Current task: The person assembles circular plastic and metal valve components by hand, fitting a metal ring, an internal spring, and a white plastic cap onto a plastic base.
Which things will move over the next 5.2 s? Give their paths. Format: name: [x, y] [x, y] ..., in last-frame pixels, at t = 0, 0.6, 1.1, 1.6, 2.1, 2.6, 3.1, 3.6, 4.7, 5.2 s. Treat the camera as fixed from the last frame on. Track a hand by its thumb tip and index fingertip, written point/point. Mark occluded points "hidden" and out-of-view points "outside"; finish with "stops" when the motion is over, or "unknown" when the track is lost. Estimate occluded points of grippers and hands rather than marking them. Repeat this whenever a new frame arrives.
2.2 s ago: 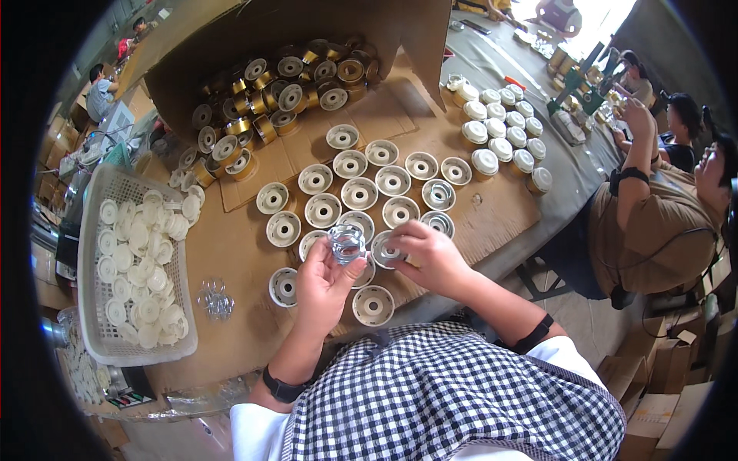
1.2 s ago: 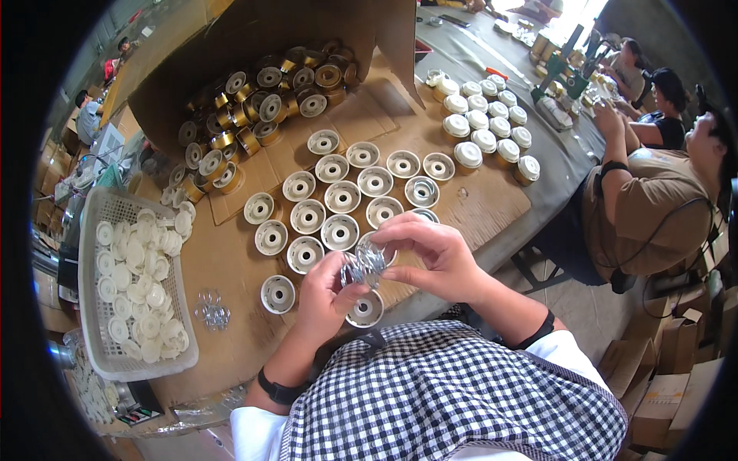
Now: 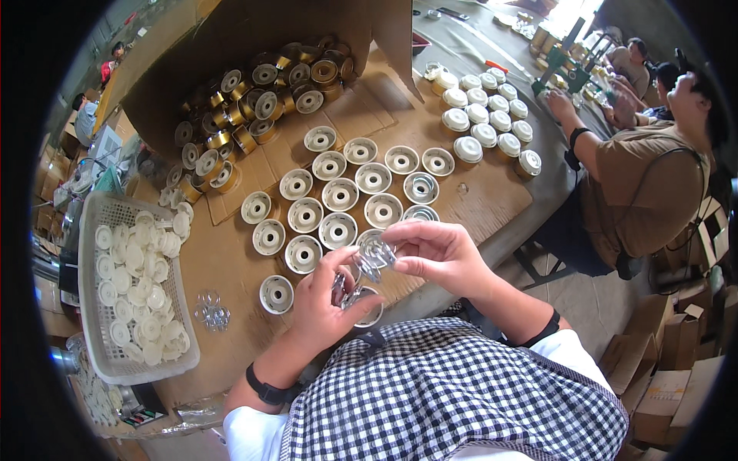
bunch of metal springs: [362, 270] [364, 291] [296, 238] [332, 231] [351, 240] [362, 269] [381, 169] hidden hidden hidden
bunch of metal springs: [211, 311] [211, 311] [211, 311] [211, 311] [211, 311] [211, 311] [211, 311] [211, 311] [282, 311] [327, 294]
left hand: [379, 298]/[360, 258] [370, 303]/[361, 280] [307, 234]/[302, 245] [344, 233]/[321, 222] [346, 251]/[338, 212] [332, 264]/[358, 277] [394, 180]/[384, 159] [402, 182]/[382, 143] [296, 299]/[275, 275] [350, 294]/[323, 270]
right hand: [397, 268]/[382, 238] [396, 287]/[381, 256] [391, 246]/[381, 221] [383, 226]/[377, 202] [362, 239]/[357, 228] [383, 253]/[379, 245] [445, 152]/[448, 155] [440, 154]/[441, 148] [307, 291]/[294, 273] [351, 317]/[342, 276]

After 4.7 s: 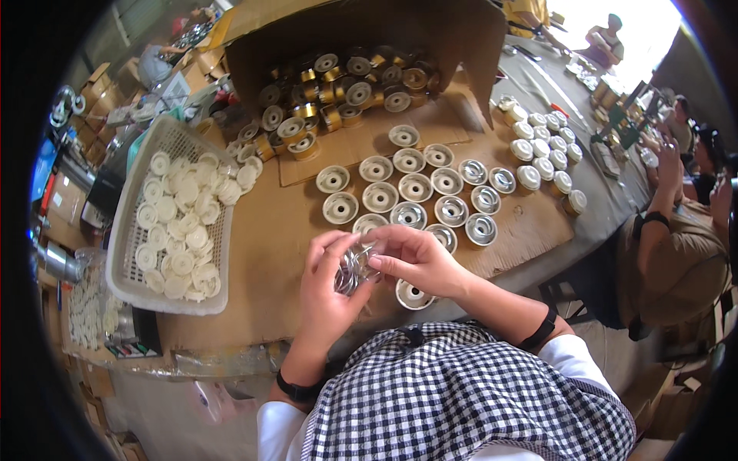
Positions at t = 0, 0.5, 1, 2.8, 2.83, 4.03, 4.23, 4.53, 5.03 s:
bunch of metal springs: [355, 267] [399, 264] [408, 262] [388, 296] [387, 295] [412, 275] [409, 277] [409, 282] [354, 285]
left hand: [360, 267]/[349, 238] [409, 276]/[388, 248] [411, 280]/[400, 238] [370, 272]/[392, 285] [366, 268]/[392, 284] [396, 269]/[397, 242] [386, 266]/[403, 261] [393, 271]/[414, 279] [354, 266]/[364, 266]
right hand: [376, 259]/[365, 242] [409, 294]/[409, 255] [426, 266]/[422, 234] [416, 294]/[412, 264] [417, 298]/[412, 266] [435, 269]/[434, 274] [428, 276]/[433, 273] [425, 276]/[431, 265] [426, 237]/[427, 217]

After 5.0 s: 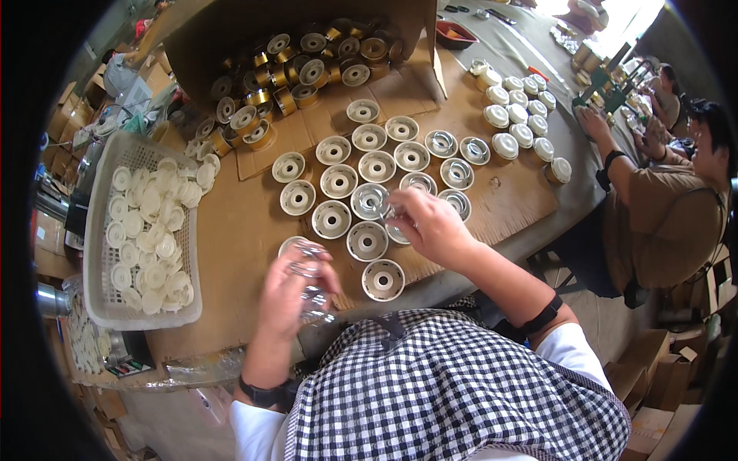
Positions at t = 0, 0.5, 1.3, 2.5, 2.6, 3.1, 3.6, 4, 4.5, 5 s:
bunch of metal springs: [311, 286] hidden hidden [377, 213] [376, 223] [380, 248] [328, 238] [353, 249] [364, 275] [300, 258]
left hand: [313, 261]/[325, 261] [330, 216]/[319, 214] [321, 212]/[317, 207] [383, 227]/[376, 189] [384, 245]/[376, 196] [368, 257]/[369, 248] [306, 237]/[325, 226] [339, 248]/[342, 237] [360, 293]/[368, 274] [308, 263]/[291, 244]
right hand: [392, 221]/[391, 200] [384, 270]/[372, 257] [383, 275]/[366, 262] [384, 227]/[369, 214] [390, 227]/[373, 219] [392, 261]/[381, 225] [398, 300]/[379, 270] [375, 274]/[368, 229] [379, 282]/[365, 241] [310, 211]/[296, 188]

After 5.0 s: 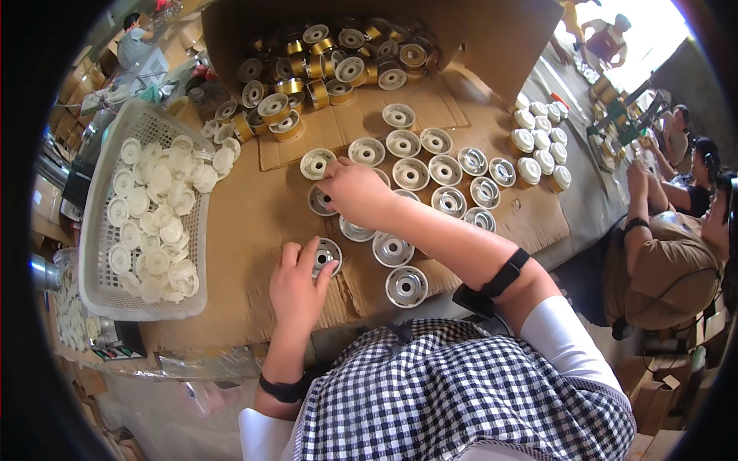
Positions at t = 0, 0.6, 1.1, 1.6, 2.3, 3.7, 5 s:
bunch of metal springs: hidden hidden hidden hidden hidden [516, 400] [225, 234]
left hand: [330, 264]/[314, 243] [382, 301]/[326, 225] [385, 276]/[350, 236] [405, 300]/[395, 269] [436, 315]/[452, 284] [469, 312]/[481, 273] [229, 236]/[221, 223]
right hand: [335, 211]/[323, 186] [554, 269]/[560, 255] [497, 394]/[497, 389] [550, 291]/[550, 281] [489, 285]/[495, 272] [515, 408]/[528, 396] [292, 129]/[304, 120]

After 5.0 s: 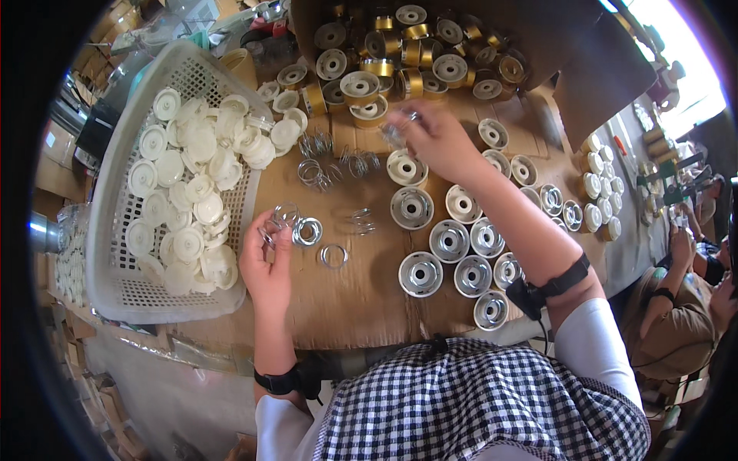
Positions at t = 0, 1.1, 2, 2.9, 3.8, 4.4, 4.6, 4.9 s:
bunch of metal springs: [278, 225] [281, 227] [386, 233] [420, 242] hidden hidden hidden hidden
metal coil spring: [333, 256] [333, 256] [333, 256] [333, 256] [333, 256] [314, 277] [346, 284] [431, 260]
metal coil spring: [306, 232] [306, 232] [306, 232] [306, 232] [306, 232] [358, 236] [392, 240] [465, 250]
left hand: [284, 230]/[274, 211] [242, 231]/[271, 215] [348, 219]/[370, 226] [428, 226]/[420, 236] [338, 278]/[306, 242] [300, 249]/[319, 228] [357, 264]/[342, 215] [439, 260]/[431, 246]
right hand: [387, 123]/[395, 113] [403, 196]/[403, 186] [423, 209]/[418, 211] [506, 247]/[506, 222] [384, 254]/[374, 223] [377, 252]/[364, 225] [413, 242]/[396, 227] [470, 277]/[464, 241]

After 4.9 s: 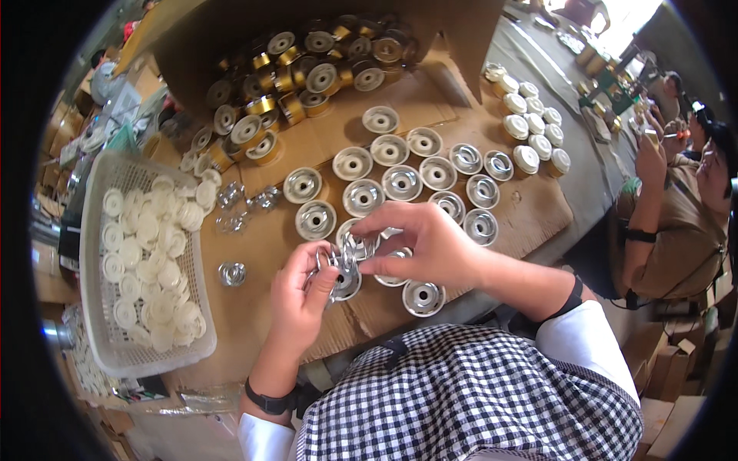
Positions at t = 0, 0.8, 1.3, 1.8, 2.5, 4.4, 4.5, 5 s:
tangled metal springs: [264, 199] [264, 199] [264, 199] [264, 199] [282, 246] [308, 256] [306, 227] [339, 234]
metal coil spring: [324, 264] [422, 140] hidden hidden hidden hidden hidden hidden
metal coil spring: [360, 243] [433, 175] hidden hidden hidden hidden hidden hidden
left hand: [333, 262]/[331, 249] [427, 144]/[413, 125] [333, 203]/[356, 212] [261, 222]/[244, 199] [294, 254]/[271, 215] [280, 227]/[325, 253] [301, 229]/[315, 230] [338, 259]/[321, 235]
right hand: [369, 268]/[354, 235] [430, 189]/[431, 168] [393, 175]/[390, 145] [383, 164]/[379, 135] [298, 238]/[301, 221] [361, 236]/[330, 203] [355, 235]/[333, 159] [335, 213]/[336, 205]

